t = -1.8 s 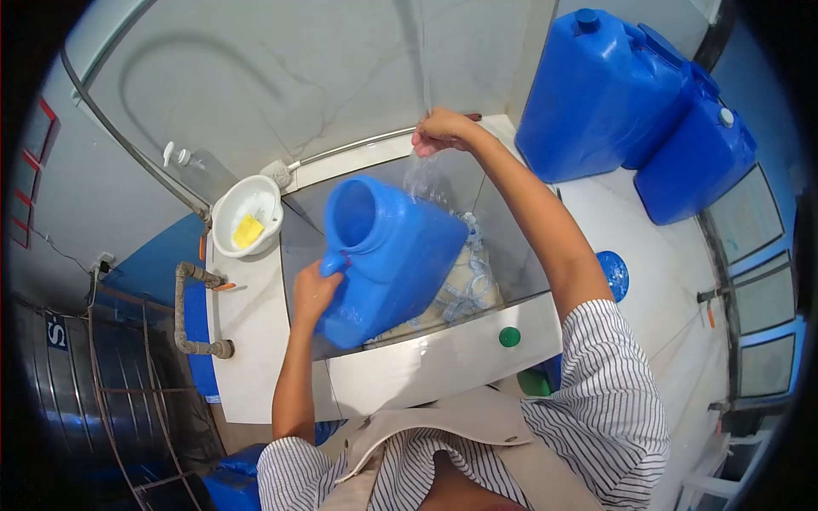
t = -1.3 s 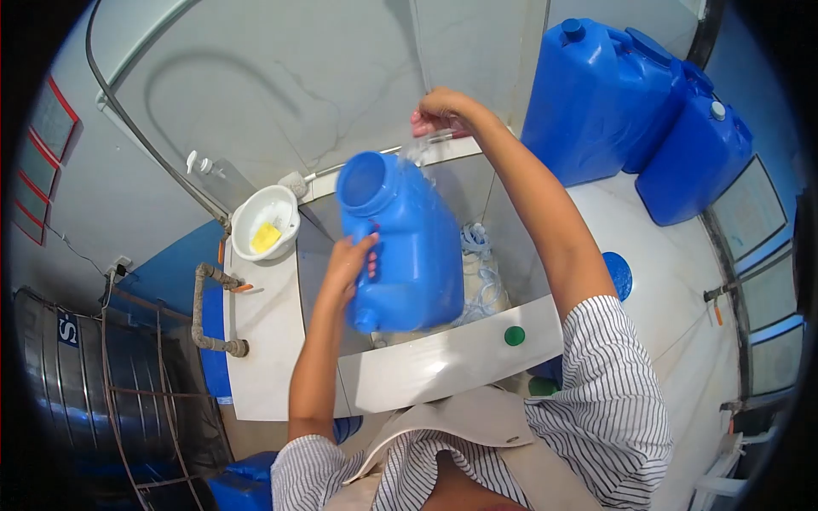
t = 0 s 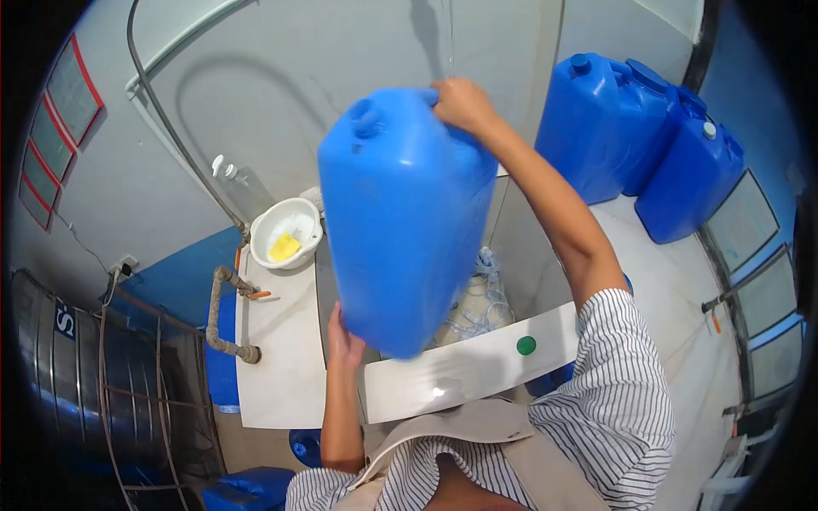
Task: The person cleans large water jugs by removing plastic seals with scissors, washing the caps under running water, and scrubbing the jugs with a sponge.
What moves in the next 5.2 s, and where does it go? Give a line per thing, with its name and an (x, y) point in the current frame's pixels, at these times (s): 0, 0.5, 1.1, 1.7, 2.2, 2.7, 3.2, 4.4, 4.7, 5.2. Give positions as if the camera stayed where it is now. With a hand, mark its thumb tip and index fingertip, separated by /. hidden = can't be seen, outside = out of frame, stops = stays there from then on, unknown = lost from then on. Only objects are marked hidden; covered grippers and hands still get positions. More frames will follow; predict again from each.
light blue water jug: (403, 217) (388, 230) (352, 220) (403, 192) (462, 194) (461, 202) (467, 201) (429, 175) (442, 192) (468, 272)
orange valve handle: (259, 295) (259, 295) hidden hidden hidden (233, 282) (231, 285) (264, 295) stops
left hand: (331, 300)/(349, 295) (278, 322)/(293, 312) (239, 319)/(261, 311) (226, 191)/(245, 166) (246, 281)/(249, 285) (232, 280)/(229, 275) (237, 280)/(226, 277) (319, 244)/(341, 223) (264, 249)/(272, 226) (453, 247)/(453, 225)
right hand: (421, 105)/(432, 89) (424, 120)/(442, 119) (410, 115)/(432, 114) (472, 218)/(467, 217) (451, 254)/(446, 244) (447, 262)/(457, 244) (450, 261)/(458, 242) (478, 229)/(464, 225) (539, 212)/(525, 204) (470, 225)/(476, 205)

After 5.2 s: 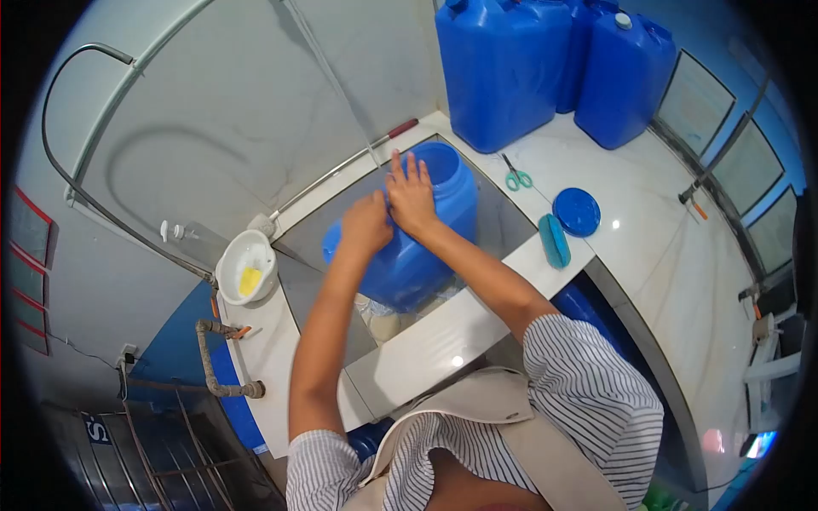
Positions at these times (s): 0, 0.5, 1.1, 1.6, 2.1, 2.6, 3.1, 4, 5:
light blue water jug: (409, 243) (424, 224) (328, 269) (325, 276) (329, 274) (325, 278) (328, 278) (421, 265) (422, 262)
large round blue lid: (576, 212) (576, 212) (576, 212) (576, 212) (576, 212) (576, 212) (576, 212) (559, 191) (388, 192)
teal scrub brush: (553, 240) (550, 237) (431, 177) (411, 166) (390, 155) (418, 204) (442, 247) (532, 246) (532, 246)
left hand: (384, 224)/(378, 203) (398, 184)/(397, 176) (266, 318)/(262, 312) (284, 359)/(281, 360) (298, 364)/(299, 368) (300, 370)/(302, 375) (290, 368)/(288, 368) (417, 275)/(406, 267) (368, 177)/(376, 178)
right hand: (395, 197)/(394, 176) (554, 236)/(561, 226) (430, 170)/(425, 168) (391, 181)/(383, 191) (380, 145)/(371, 153) (396, 210)/(391, 213) (426, 233)/(423, 236) (546, 194)/(560, 171) (362, 159)/(360, 163)

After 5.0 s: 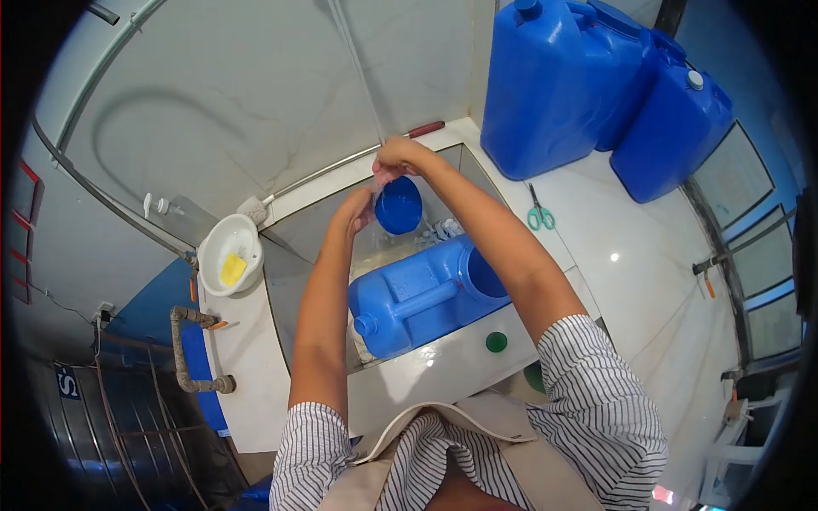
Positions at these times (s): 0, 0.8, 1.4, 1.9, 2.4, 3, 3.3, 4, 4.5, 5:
large round blue lid: (399, 206) (364, 176) (388, 176) (378, 162) (415, 200) (392, 174) (393, 183) (395, 182) (391, 180) (433, 173)
small green cap: (496, 341) (496, 341) (498, 342) (472, 306) (401, 161) (348, 301) (371, 327) (371, 342) (371, 342) (326, 317)
left hand: (380, 184)/(388, 187) (373, 193)/(370, 184) (482, 367)/(497, 356) (458, 320)/(465, 303) (400, 156)/(402, 155) (358, 299)/(357, 292) (374, 319)/(362, 325) (361, 318)/(366, 318) (398, 326)/(391, 310) (388, 289)/(381, 276)
right hand: (377, 164)/(373, 169) (387, 182)/(376, 174) (398, 205)/(390, 200) (391, 197)/(375, 192) (412, 176)/(410, 177) (394, 210)/(384, 205) (400, 214)/(384, 205) (397, 211)/(388, 205) (394, 212)/(384, 205) (431, 148)/(436, 141)

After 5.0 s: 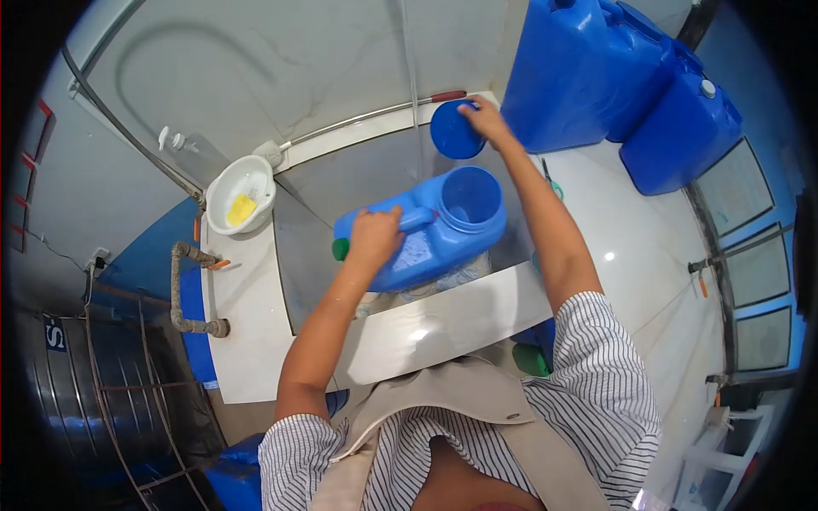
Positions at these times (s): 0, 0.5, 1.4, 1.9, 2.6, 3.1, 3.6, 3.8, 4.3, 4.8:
light blue water jug: (424, 233) (419, 235) (468, 240) (468, 240) (468, 240) (468, 240) (468, 240) (468, 240) (468, 240) (479, 240)
large round blue lid: (458, 129) (453, 190) (530, 220) stops
small green cap: (341, 249) (335, 239) (415, 251) (430, 255) (427, 256) (426, 257) (426, 257) (426, 257) (434, 270) (434, 270)
teal-handled scissors: (551, 181) (551, 181) (571, 174) (474, 281) (453, 275) (450, 275) (449, 277) (444, 289) (472, 309) (480, 319)
left hand: (403, 233)/(397, 219) (399, 220)/(392, 209) (411, 266)/(418, 240) (435, 268)/(420, 242) (420, 265)/(428, 239) (418, 267)/(426, 241) (418, 266)/(426, 241) (419, 267)/(427, 240) (425, 266)/(436, 249) (478, 249)/(482, 229)
right hand: (458, 108)/(462, 103) (447, 176)/(445, 147) (560, 166)/(562, 165) (474, 287)/(468, 265) (461, 288)/(450, 267) (459, 294)/(451, 272) (453, 299)/(447, 276) (451, 303)/(445, 280) (479, 330)/(473, 310) (498, 316)/(496, 292)

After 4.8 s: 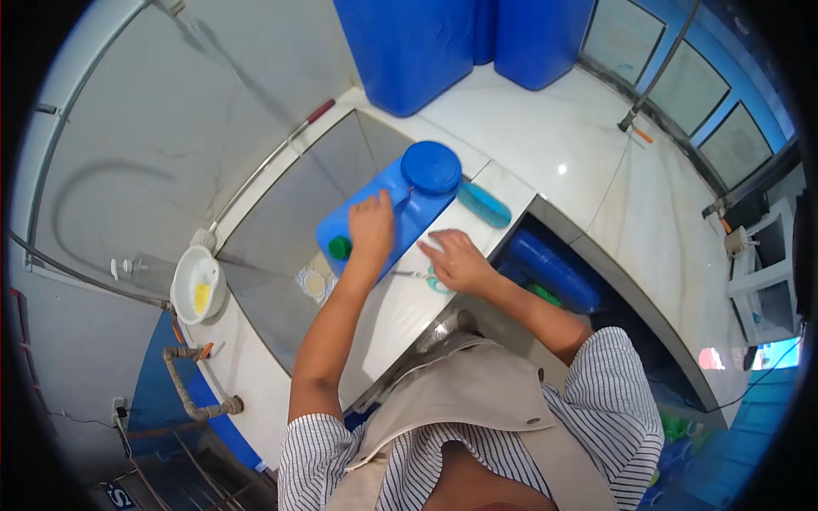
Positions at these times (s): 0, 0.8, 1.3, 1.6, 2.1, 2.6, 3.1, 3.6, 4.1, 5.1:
light blue water jug: (394, 211) (451, 48) (483, 38) (474, 52) stops
large round blue lid: (431, 167) outside outside hidden hidden hidden hidden hidden hidden hidden
small green cap: (340, 247) (393, 67) outside outside stops
teal-handled scissors: (427, 277) (427, 277) (427, 277) (427, 277) (427, 277) (427, 277) (427, 277) (427, 277) (416, 274) (379, 199)
blue water jug with sealed lid: hidden hidden hidden outside outside outside outside outside (168, 392) (388, 218)
small blue cap: hidden hidden hidden hidden hidden hidden outside outside outside (347, 249)
left hand: (389, 216)/(382, 197) outside outside (286, 249)/(280, 239) outside outside outside outside outside (359, 258)/(343, 242)
right hand: (440, 262)/(423, 242) (469, 160)/(486, 110) (456, 108)/(492, 71) (353, 232)/(336, 186) outside outside outside outside (421, 288)/(417, 275) (374, 208)/(373, 202)

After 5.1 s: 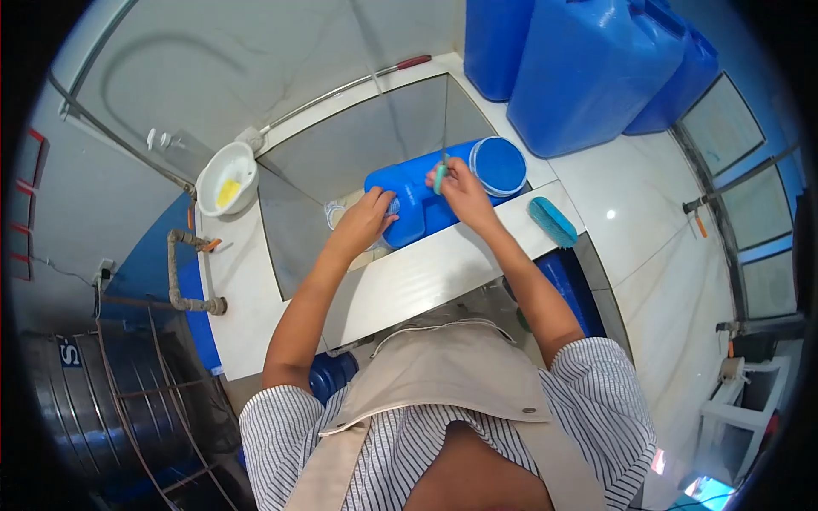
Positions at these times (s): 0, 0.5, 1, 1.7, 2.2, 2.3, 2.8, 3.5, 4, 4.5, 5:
teal-handled scissors: (441, 170) (418, 159) (422, 154) (367, 234) (339, 254) (346, 245) (296, 247) (289, 237) (312, 168) (493, 124) (382, 182)
blue water jug with sealed lid: (441, 192) (437, 192) (439, 189) (435, 191) (435, 191) (435, 191) (435, 191) (435, 191) (435, 191) (436, 194) (347, 231)
small blue cap: (391, 204) (388, 208) (377, 207) (323, 211) (299, 226) (304, 233) (291, 237) (271, 242) (272, 262) (245, 279) (245, 279)
clear plastic cap seal: (392, 204) (390, 208) (382, 204) (327, 206) (301, 220) (306, 226) (294, 231) (276, 239) (305, 189) hidden hidden
left hand: (399, 218)/(390, 196) (387, 219)/(380, 204) (391, 215)/(376, 196) (330, 214)/(326, 201) (302, 227)/(299, 215) (307, 234)/(302, 222) (304, 247)/(297, 224) (278, 243)/(272, 215) (273, 262)/(270, 247) (264, 236)/(259, 228) (374, 212)/(356, 199)
right hand: (435, 178)/(435, 171) (418, 175)/(425, 167) (419, 173)/(426, 165) (362, 225)/(367, 257) (320, 261)/(344, 276) (325, 246)/(346, 260) (307, 249)/(297, 237) (291, 247)/(283, 231) (320, 171)/(320, 160) (479, 126)/(499, 124) (366, 187)/(372, 168)

